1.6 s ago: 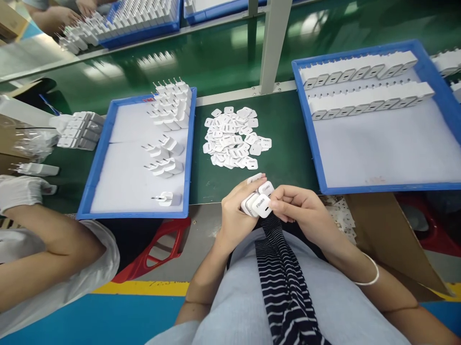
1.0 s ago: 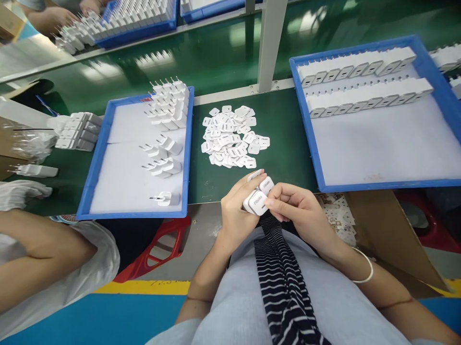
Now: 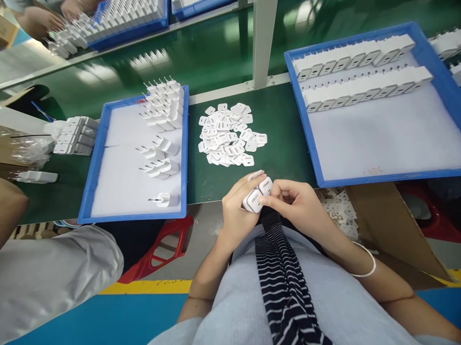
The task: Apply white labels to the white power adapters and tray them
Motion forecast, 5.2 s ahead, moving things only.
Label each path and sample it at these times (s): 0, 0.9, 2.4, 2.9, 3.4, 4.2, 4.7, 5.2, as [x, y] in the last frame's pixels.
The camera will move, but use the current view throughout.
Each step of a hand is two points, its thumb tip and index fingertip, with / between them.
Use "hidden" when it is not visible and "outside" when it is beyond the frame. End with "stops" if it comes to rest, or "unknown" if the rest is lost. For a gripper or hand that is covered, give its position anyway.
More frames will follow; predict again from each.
pair of white power adapters: [257, 195] [261, 194] hidden hidden hidden [162, 139] stops
pair of white power adapters: [416, 78] [416, 78] [416, 78] [416, 78] [413, 71] [392, 79] [416, 79] [266, 197]
left hand: [266, 194]/[269, 179] [271, 194]/[271, 178] [158, 138]/[152, 131] unknown
right hand: [259, 200]/[283, 208] [255, 194]/[254, 181] [261, 203]/[252, 193] [274, 202]/[264, 196] [391, 83]/[409, 65] [382, 92]/[400, 66] [416, 94]/[412, 67] [285, 202]/[257, 185]

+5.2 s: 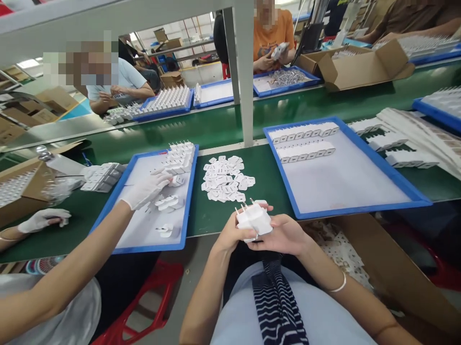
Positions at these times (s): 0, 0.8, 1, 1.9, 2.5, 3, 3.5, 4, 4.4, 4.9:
pair of white power adapters: [254, 221] [255, 218] [253, 222] [244, 227] [249, 227] [251, 228] [251, 228] [252, 225] [252, 223] [246, 222]
white printed label: hidden hidden hidden [265, 222] [258, 224] [260, 226] [259, 226] [259, 223] [258, 222] [253, 226]
left hand: [258, 237]/[267, 208] [247, 225]/[254, 203] [246, 222]/[256, 206] [256, 235]/[249, 213] [256, 234]/[252, 214] [257, 234]/[255, 215] [257, 234]/[255, 215] [259, 234]/[257, 217] [260, 234]/[256, 215] [265, 239]/[249, 218]
right hand: [269, 227]/[249, 215] [255, 231]/[260, 209] [252, 233]/[255, 213] [272, 214]/[277, 226] [266, 222]/[269, 234] [266, 223]/[272, 236] [266, 222]/[273, 235] [264, 220]/[273, 232] [263, 220]/[273, 233] [265, 216]/[273, 234]

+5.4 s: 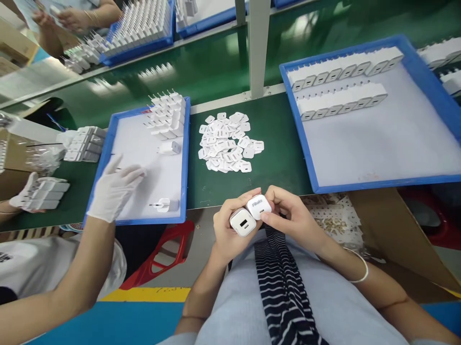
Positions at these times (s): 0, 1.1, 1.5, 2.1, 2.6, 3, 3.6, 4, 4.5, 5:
pair of white power adapters: [251, 215] [229, 217] [229, 210] [248, 218] [255, 205] [254, 199] [240, 194] [254, 193] stops
white printed label: [259, 206] [236, 210] [235, 203] [258, 214] [262, 200] [256, 190] [245, 188] [263, 187] hidden hidden
white printed label: hidden [257, 148] [255, 150] [262, 190] [281, 189] [278, 179] [257, 176] [279, 164] [274, 183] [258, 196]
left hand: [267, 221]/[252, 204] [238, 218]/[232, 206] [239, 213]/[229, 192] [260, 228]/[256, 194] [271, 219]/[265, 187] [265, 205]/[259, 180] [255, 201]/[245, 176] [268, 200]/[260, 174] [267, 192]/[255, 167] [267, 192]/[258, 168]
right hand: [257, 214]/[276, 214] [258, 151]/[255, 143] [248, 155]/[248, 153] [258, 187]/[259, 193] [281, 178]/[269, 187] [281, 172]/[270, 174] [267, 173]/[255, 164] [279, 166]/[280, 177] [276, 178]/[287, 196] [259, 192]/[274, 209]

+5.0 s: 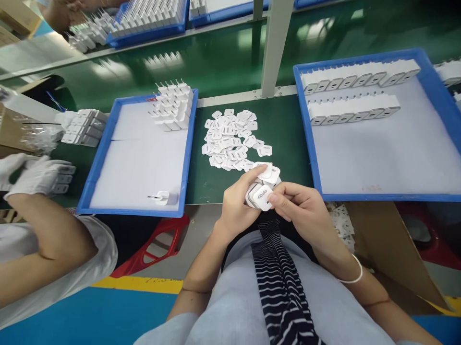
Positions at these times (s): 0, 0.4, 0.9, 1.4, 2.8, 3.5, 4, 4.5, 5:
pair of white power adapters: [258, 194] [256, 195] [260, 195] [266, 198] [257, 197] [212, 184] [192, 176] [174, 170] [157, 164]
white printed label: [263, 197] [261, 198] [259, 200] [261, 204] [248, 200] hidden hidden hidden hidden
left hand: [271, 194]/[265, 169] [269, 193]/[267, 170] [268, 196]/[269, 173] [267, 200]/[273, 176] [273, 203]/[260, 180] [215, 185]/[222, 167] unknown
right hand: [265, 194]/[278, 212] [259, 199]/[273, 212] [259, 199]/[276, 214] [257, 202]/[272, 216] [240, 207]/[258, 185] [272, 185]/[258, 185] [304, 197]/[296, 196] outside outside/[458, 137]

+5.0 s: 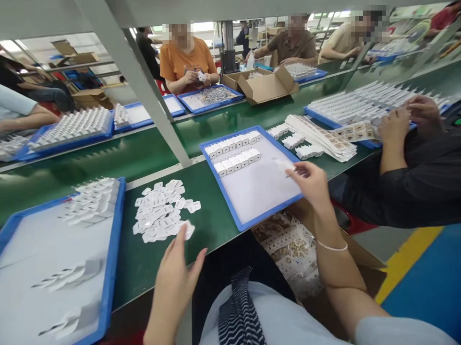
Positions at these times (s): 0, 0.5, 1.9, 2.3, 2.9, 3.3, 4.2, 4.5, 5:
white power adapter: [286, 166] [205, 247] [194, 266] [206, 275] [199, 296] [203, 294] [198, 301] [200, 303] [200, 313]
white power adapter: [256, 155] [250, 159] [255, 171] [213, 256] [209, 272] [212, 273] [208, 276] [210, 278] [210, 282]
white printed label: [187, 230] [207, 226] [193, 242] [205, 242] [202, 256] [205, 255] [194, 262] [196, 264] [197, 270]
left hand: [202, 250]/[185, 225] [220, 242]/[211, 223] [207, 258]/[196, 238] [214, 265]/[208, 240] [211, 282]/[206, 257] [214, 281]/[207, 255] [215, 289]/[182, 255] [218, 292]/[184, 257] [219, 299]/[184, 265]
right hand: [286, 170]/[288, 168] [241, 163]/[237, 163] [251, 180]/[255, 167] [208, 266]/[204, 248] [204, 265]/[205, 253] [203, 262]/[209, 250] [211, 275]/[207, 267] [212, 278]/[207, 272] [214, 280]/[216, 264]

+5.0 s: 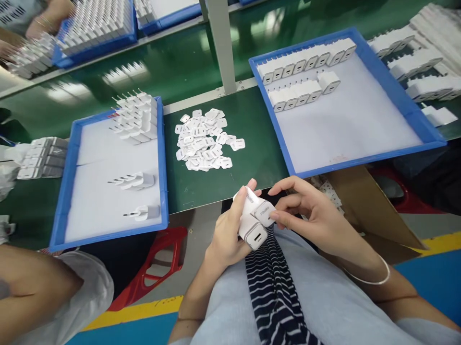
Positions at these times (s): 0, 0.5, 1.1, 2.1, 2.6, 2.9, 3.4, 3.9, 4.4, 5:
white power adapter: [254, 235] [256, 237] [242, 223] [249, 221] [250, 213] [240, 207] [245, 210] [247, 212] [248, 215] [234, 206]
white power adapter: [264, 213] [266, 214] [259, 206] [251, 205] [252, 197] [246, 193] [250, 192] [252, 195] [250, 194] [248, 194]
white printed label: [265, 213] [267, 216] [259, 206] hidden hidden hidden hidden hidden hidden [248, 194]
white printed label: [250, 199] [251, 201] [237, 188] [253, 197] [257, 184] [254, 205] [247, 210] [247, 212] [248, 214] [234, 206]
left hand: [267, 228]/[243, 191] [267, 230]/[245, 192] [272, 226]/[234, 177] [250, 215]/[246, 181] [248, 207]/[246, 176] [254, 204]/[241, 172] [255, 205]/[249, 175] [253, 207]/[251, 180] [254, 208]/[259, 187] [258, 205]/[251, 183]
right hand: [270, 212]/[270, 198] [268, 216]/[281, 203] [263, 207]/[267, 202] [256, 192]/[268, 204] [259, 175]/[259, 183] [255, 198]/[255, 199] [249, 204]/[246, 207] [246, 205]/[249, 203] [245, 209]/[255, 204] [250, 227]/[245, 202]

